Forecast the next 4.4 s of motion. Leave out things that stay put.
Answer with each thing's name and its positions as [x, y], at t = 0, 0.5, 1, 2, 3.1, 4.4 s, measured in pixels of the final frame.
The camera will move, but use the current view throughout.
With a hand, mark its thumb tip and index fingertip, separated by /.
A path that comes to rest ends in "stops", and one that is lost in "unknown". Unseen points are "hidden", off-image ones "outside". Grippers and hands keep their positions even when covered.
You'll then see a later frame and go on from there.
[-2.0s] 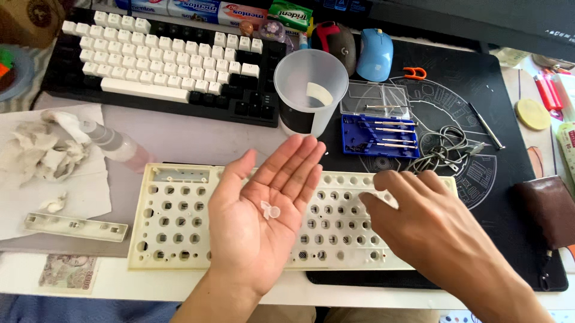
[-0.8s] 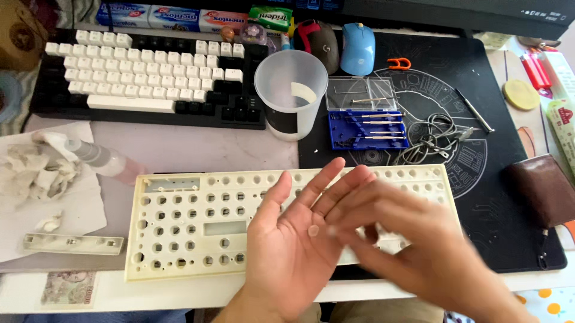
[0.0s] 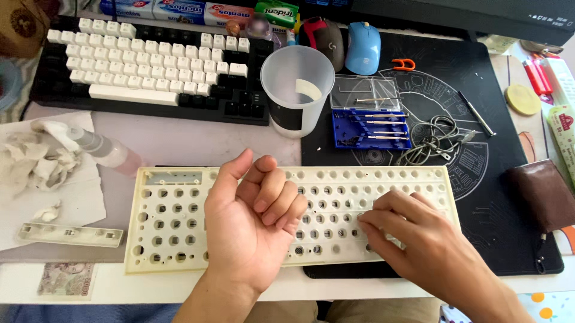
translucent plastic cup with black label: [296, 91] [296, 91] [296, 91] [296, 91] [304, 89] [360, 153]
small translucent rubber dome: [359, 218] [351, 203] hidden hidden hidden hidden
left hand: [249, 154]/[269, 170] [252, 155]/[269, 171] [259, 155]/[278, 170] [304, 175]/[339, 156] [317, 127]/[260, 35] [340, 180]/[364, 88]
right hand: [363, 227]/[362, 223] [358, 202]/[363, 209] [351, 202]/[357, 201] [384, 230]/[389, 231] [373, 252]/[369, 236] [360, 192]/[316, 161]

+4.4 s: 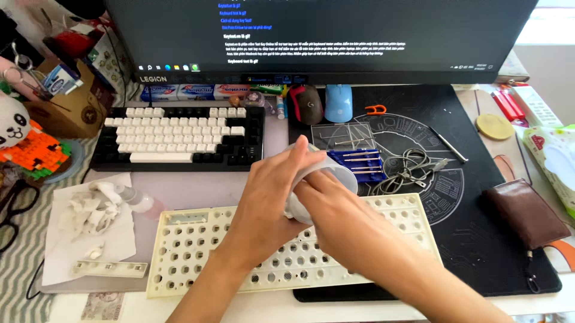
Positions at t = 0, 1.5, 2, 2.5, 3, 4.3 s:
translucent plastic cup with black label: [322, 187] [307, 181] [283, 167] [276, 150] stops
handful of translucent rubber domes: hidden hidden hidden [285, 144] hidden [308, 248]
left hand: [315, 210]/[301, 142] [298, 204]/[307, 129] [291, 197]/[264, 109] [300, 177]/[243, 101] [280, 202]/[305, 197] [299, 214]/[333, 200]
right hand: [334, 220]/[295, 196] [299, 194]/[306, 204] [291, 176]/[285, 185] [287, 138]/[277, 137] [295, 221]/[283, 220] [305, 261]/[309, 261]

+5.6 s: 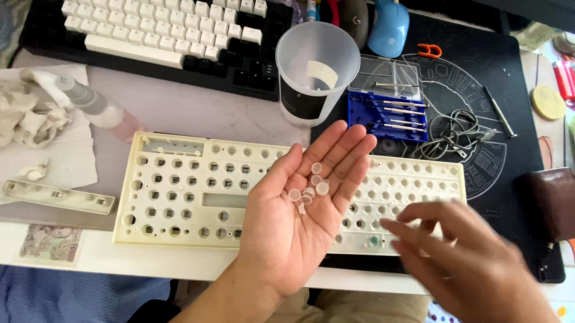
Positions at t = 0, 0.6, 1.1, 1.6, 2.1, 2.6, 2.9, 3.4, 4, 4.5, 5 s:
handful of translucent rubber domes: [309, 188] [279, 249] [298, 262] [301, 283] [316, 308] [306, 299] [304, 295] [302, 294] [306, 297] [300, 296] [306, 300]
small translucent rubber dome: hidden hidden hidden hidden [379, 294] [364, 288] [369, 228] hidden hidden hidden hidden
small translucent rubber dome: hidden hidden hidden hidden hidden hidden hidden [340, 274] [348, 269] [357, 226] hidden
left hand: [300, 147]/[345, 126] [264, 198]/[319, 184] [269, 209]/[335, 197] [290, 230]/[347, 222] [356, 289]/[373, 276] [358, 290]/[362, 276] [350, 280]/[357, 270] [337, 266]/[351, 258] [342, 272]/[355, 260] [346, 274]/[353, 262] [347, 273]/[355, 262]
right hand: [394, 246]/[385, 227] [373, 295]/[381, 241] [386, 288]/[394, 272] [321, 292]/[322, 284] [358, 307]/[358, 294] [366, 295]/[368, 299] [373, 232]/[376, 230] [366, 240]/[364, 227] [353, 268]/[346, 274] [369, 252]/[372, 248] [355, 257]/[353, 235]

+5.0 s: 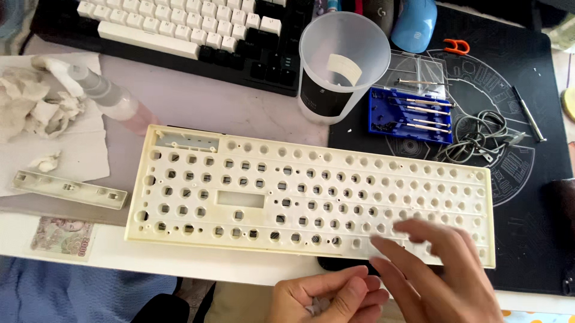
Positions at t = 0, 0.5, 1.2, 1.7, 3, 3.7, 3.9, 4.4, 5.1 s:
handful of translucent rubber domes: [318, 306] hidden hidden hidden [328, 307] [340, 313] [339, 315] [334, 321] [334, 313]
small translucent rubber dome: hidden hidden hidden hidden hidden [361, 299] [361, 297] [343, 251] hidden
left hand: [363, 281]/[370, 269] [360, 279]/[375, 275] [362, 272]/[381, 275] [366, 278]/[386, 279] [325, 249]/[380, 262] [347, 274]/[383, 269] [348, 277]/[383, 270] [347, 280]/[351, 296] [328, 264]/[378, 272]
right hand: [372, 265]/[372, 242] [387, 254]/[386, 256] [381, 241]/[383, 220] [376, 272]/[371, 231] [375, 322]/[369, 310] [363, 306]/[360, 300] [365, 300]/[363, 296] [347, 259]/[352, 255] [363, 302]/[357, 279]

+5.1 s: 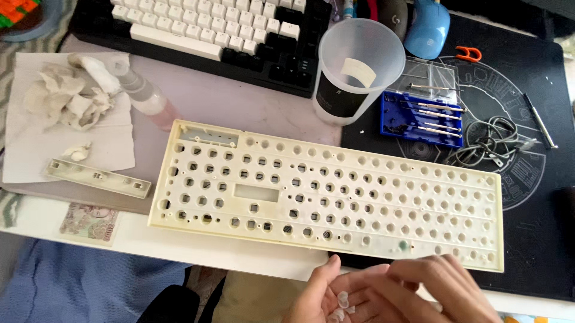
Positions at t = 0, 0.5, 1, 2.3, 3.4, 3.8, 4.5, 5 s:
right hand: [371, 292]/[366, 270] [356, 300]/[352, 311] [364, 236]/[366, 231] [362, 300]/[355, 294] [374, 228]/[374, 211] [370, 233]/[373, 214] [350, 238]/[374, 216] [366, 244]/[385, 207]

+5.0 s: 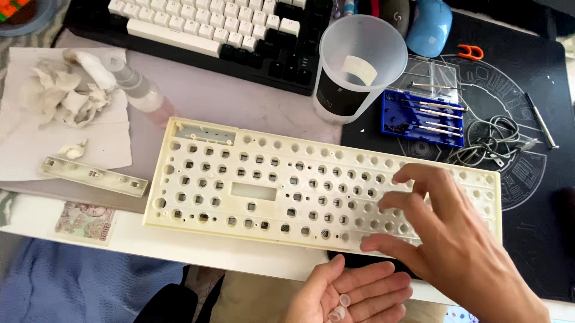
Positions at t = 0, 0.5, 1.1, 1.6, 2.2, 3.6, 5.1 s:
small translucent rubber dome: [344, 300] [344, 298] [358, 243] [370, 193] hidden hidden hidden
left hand: [343, 255]/[394, 270] [342, 254]/[392, 269] [339, 252]/[390, 267] [342, 252]/[395, 266] [336, 242]/[391, 256] [377, 274]/[385, 261] [386, 268]/[407, 266]
right hand: [367, 243]/[387, 206] [371, 253]/[378, 213] [383, 247]/[387, 251] [374, 197]/[381, 198] [385, 262]/[386, 257] [412, 250]/[414, 257] [392, 160]/[392, 160]

